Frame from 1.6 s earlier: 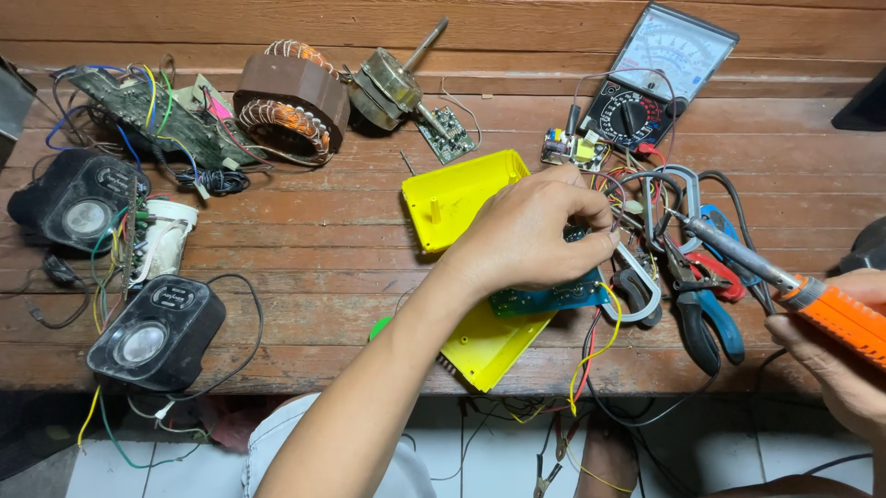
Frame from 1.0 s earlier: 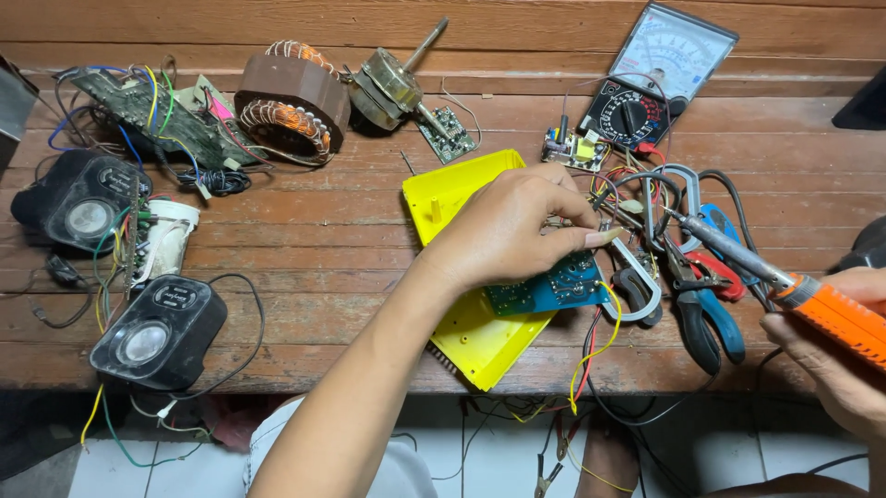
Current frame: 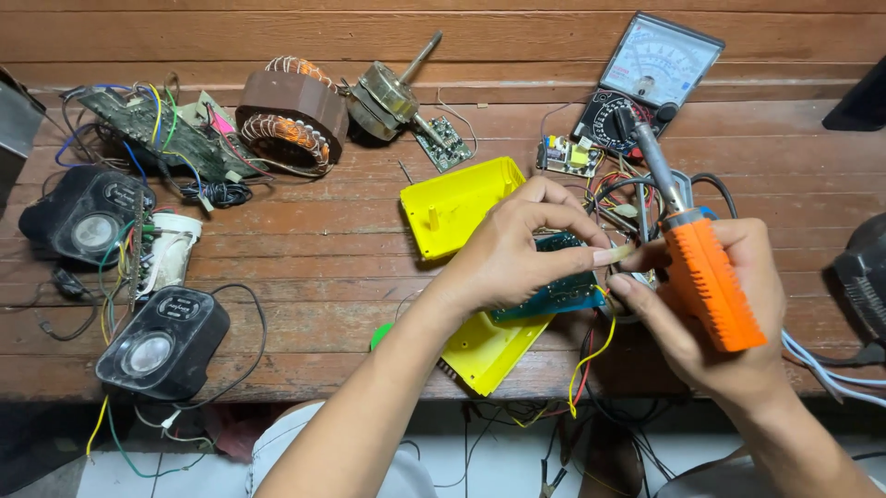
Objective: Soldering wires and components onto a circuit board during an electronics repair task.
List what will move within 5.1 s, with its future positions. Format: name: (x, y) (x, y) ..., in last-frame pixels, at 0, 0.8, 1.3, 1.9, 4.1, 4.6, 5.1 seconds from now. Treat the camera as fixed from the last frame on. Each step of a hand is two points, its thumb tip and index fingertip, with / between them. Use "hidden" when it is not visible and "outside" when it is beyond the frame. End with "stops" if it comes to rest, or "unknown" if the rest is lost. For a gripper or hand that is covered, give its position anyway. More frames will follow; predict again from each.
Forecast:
orange soldering iron: (695, 242) (667, 227) (677, 232) (742, 252) (740, 269) stops
left hand: (605, 258)/(606, 245) (588, 244)/(590, 232) (581, 241)/(582, 236) (576, 249)/(573, 243) stops
right hand: (620, 284)/(683, 244) (603, 263)/(656, 234) (614, 258)/(671, 236) (676, 270)/(702, 265) (743, 276)/(724, 248) (715, 271)/(783, 266) (707, 270)/(787, 264)

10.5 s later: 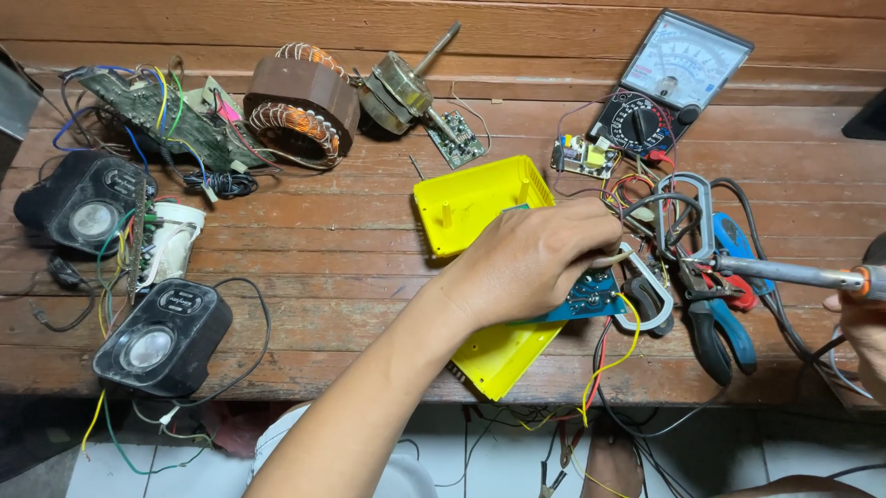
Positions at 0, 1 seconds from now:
orange soldering iron: (847, 279) outside
right hand: (833, 283)/(836, 283) outside

